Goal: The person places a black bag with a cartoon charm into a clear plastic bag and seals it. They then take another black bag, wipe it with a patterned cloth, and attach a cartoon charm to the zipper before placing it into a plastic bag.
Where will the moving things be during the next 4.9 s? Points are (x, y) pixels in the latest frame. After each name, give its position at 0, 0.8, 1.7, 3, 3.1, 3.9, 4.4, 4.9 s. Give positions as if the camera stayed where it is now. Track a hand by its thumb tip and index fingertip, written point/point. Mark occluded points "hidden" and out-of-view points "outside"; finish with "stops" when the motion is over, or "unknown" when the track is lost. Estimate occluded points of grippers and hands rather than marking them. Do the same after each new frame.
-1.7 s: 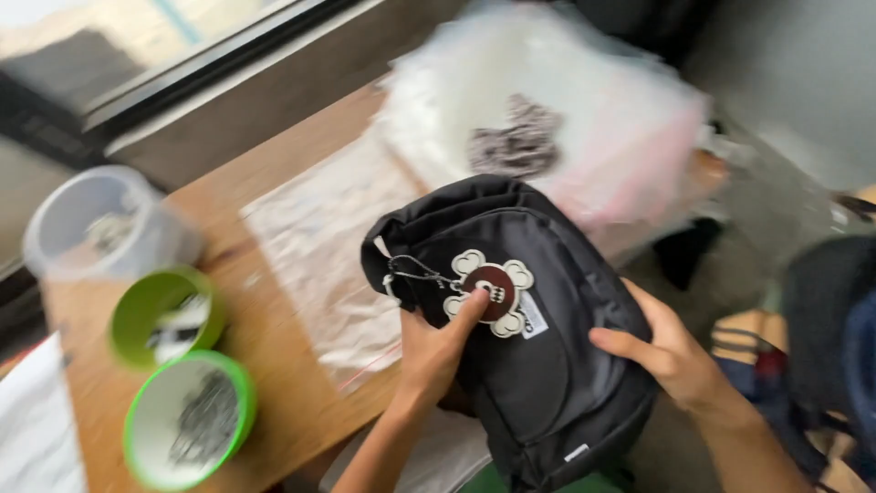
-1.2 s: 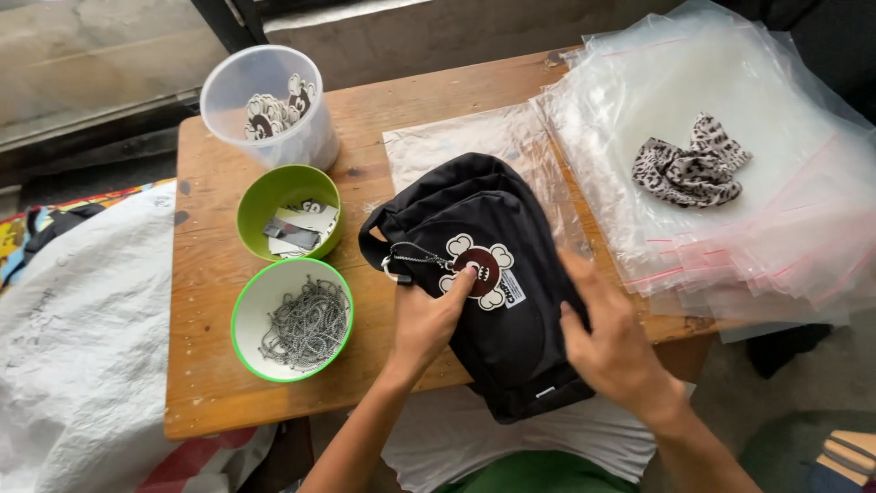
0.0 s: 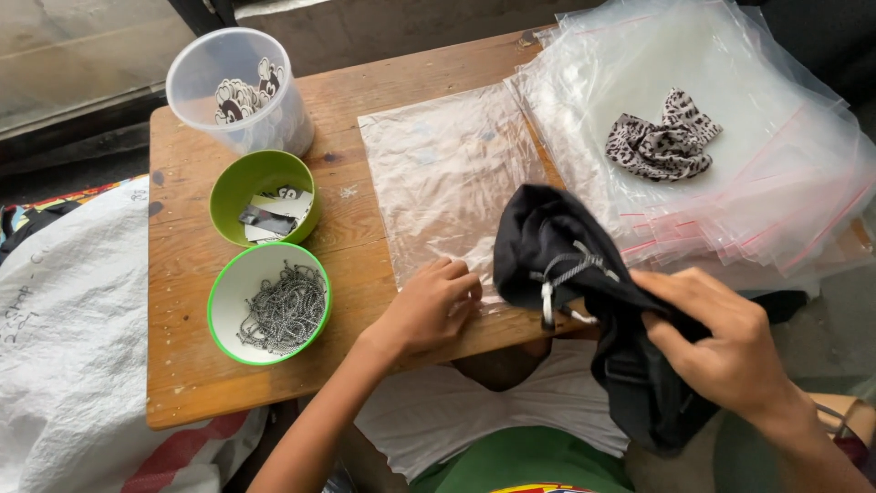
black bag with cartoon charm: (602, 308) (585, 310) (492, 264) (471, 209) (473, 200) (475, 189) (476, 199) (465, 203)
clear plastic zip bag: (454, 192) (472, 183) (458, 175) (464, 193) (470, 197) (475, 191) (476, 204) (462, 211)
left hand: (478, 304)/(472, 301) (493, 243)/(483, 250) (489, 311)/(466, 263) (455, 319)/(440, 288) (454, 306)/(439, 294) (431, 310)/(434, 276) (456, 326)/(445, 281) (428, 336)/(406, 307)
right hand: (649, 312)/(636, 277) (615, 313)/(604, 279) (537, 278)/(555, 224) (541, 289)/(543, 255) (538, 281)/(543, 263) (549, 261)/(554, 249) (552, 290)/(546, 248) (504, 288)/(502, 256)

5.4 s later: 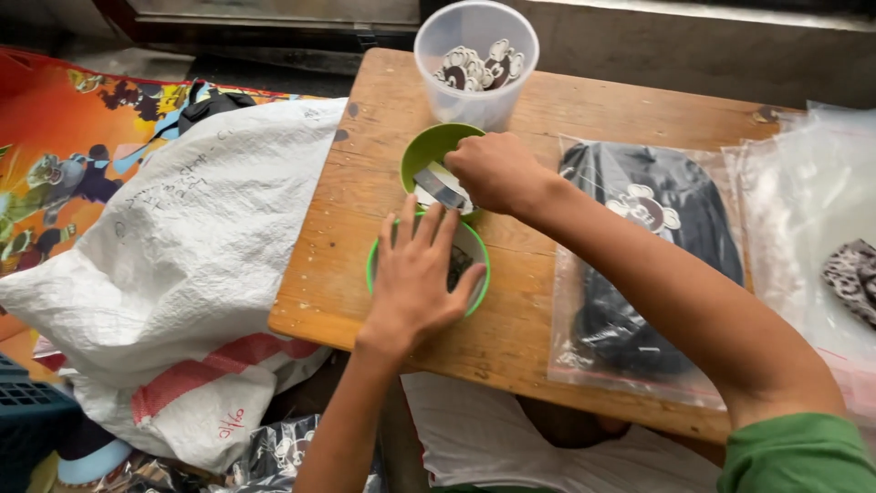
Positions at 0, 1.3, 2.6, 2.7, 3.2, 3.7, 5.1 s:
black bag with cartoon charm: (647, 256) (647, 256) (663, 257) (659, 253) (672, 247) stops
clear plastic zip bag: (647, 267) (666, 274) (644, 263) (639, 261) stops
white label with black lettering: hidden (656, 325) (661, 267) stops
left hand: (484, 267)/(455, 211) (637, 367)/(646, 328) (640, 395)/(701, 351) (638, 387)/(711, 349) (707, 411)/(703, 349) (700, 376)/(711, 356) (692, 374)/(703, 358)
right hand: (467, 181)/(465, 174) (716, 308)/(705, 288) (705, 445)/(708, 430) (762, 426)/(769, 420) (793, 398)/(788, 398) (780, 394)/(777, 391) (768, 391)/(761, 397)

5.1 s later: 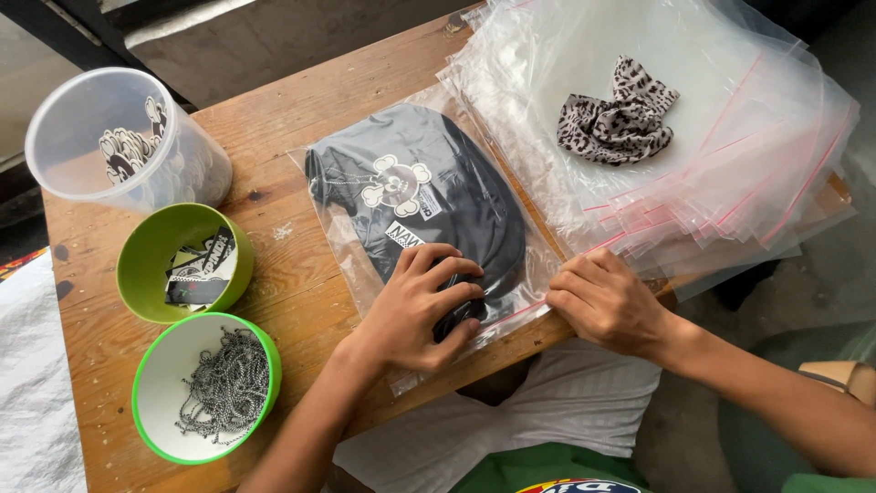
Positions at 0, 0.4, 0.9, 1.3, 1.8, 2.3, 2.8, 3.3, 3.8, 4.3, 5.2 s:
left hand: (476, 324)/(482, 300) (475, 323)/(482, 299) (476, 324)/(479, 299) (474, 325)/(479, 300) (477, 326)/(480, 299) (456, 344)/(483, 293) (467, 368)/(485, 298) (457, 341)/(482, 289) (456, 340)/(480, 286) (453, 339)/(481, 287) (445, 343)/(472, 286)
right hand: (546, 292)/(548, 298) (537, 294)/(541, 295) (530, 293)/(541, 299) (524, 294)/(533, 300) (519, 301)/(528, 305) (519, 298)/(524, 303) (513, 305)/(517, 309) (521, 306)/(512, 309) (504, 304)/(510, 305) (494, 307)/(503, 315) (482, 313)/(493, 318)

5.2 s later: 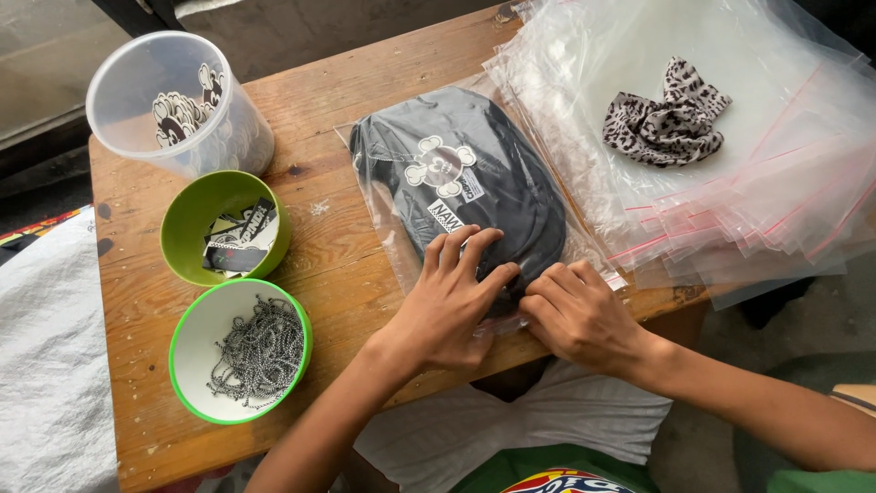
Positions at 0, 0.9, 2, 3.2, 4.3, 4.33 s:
left hand: (477, 330)/(509, 274) (494, 306)/(514, 265) (484, 273)/(499, 255) stops
right hand: (519, 302)/(530, 308) (506, 311)/(519, 315) (484, 322)/(495, 330) (481, 332)/(485, 335) (469, 333)/(467, 337) (469, 332)/(467, 336)

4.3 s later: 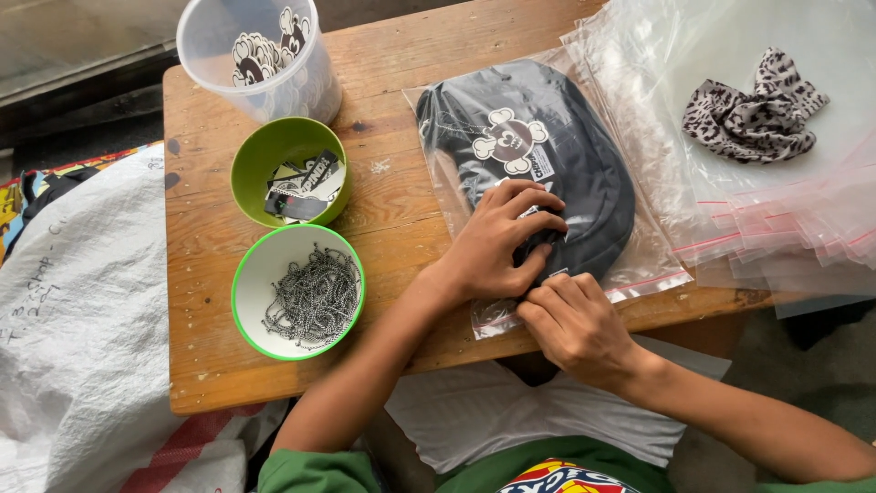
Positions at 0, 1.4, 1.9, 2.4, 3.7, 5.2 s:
right hand: (525, 305)/(522, 309) (522, 302)/(531, 307) (530, 302)/(533, 306) (535, 301)/(538, 303) (519, 308)/(520, 312) (510, 311)/(513, 317)

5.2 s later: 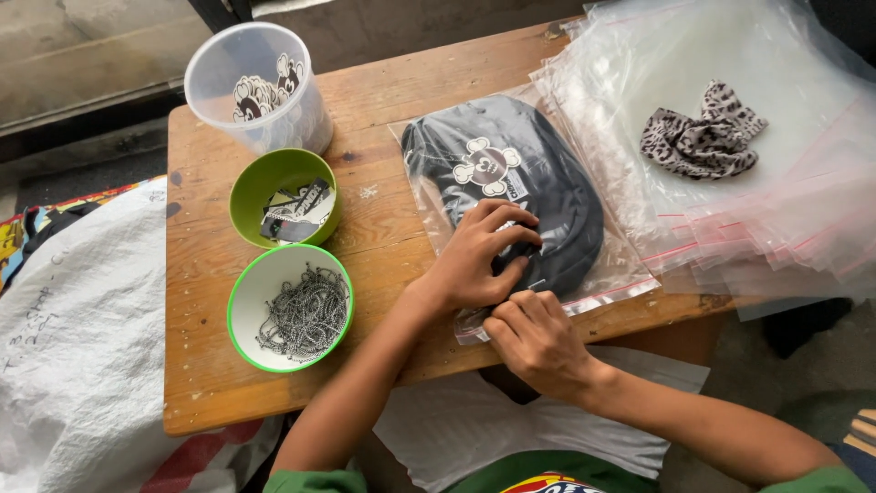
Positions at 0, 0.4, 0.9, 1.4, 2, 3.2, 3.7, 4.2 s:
black bag with cartoon charm: (504, 199) (497, 205) (498, 224) (577, 218) (536, 239) (517, 247) (514, 251) (516, 260)
clear plastic zip bag: (512, 210) (501, 220) (496, 236) (571, 221) (532, 246) (513, 255) (510, 256) (513, 264)
left hand: (525, 262)/(538, 246) (484, 287)/(509, 274) (513, 325)/(521, 284) (570, 299)/(576, 261) (491, 271)/(498, 253) (518, 212)/(530, 169) (506, 211)/(525, 178) (509, 214)/(526, 180)
right hand: (488, 319)/(491, 325) (471, 374)/(482, 356) (500, 144)/(516, 124) (651, 167)/(668, 165) (580, 215)/(537, 194) (478, 294)/(507, 216) (478, 317)/(512, 224) (479, 320)/(512, 227)

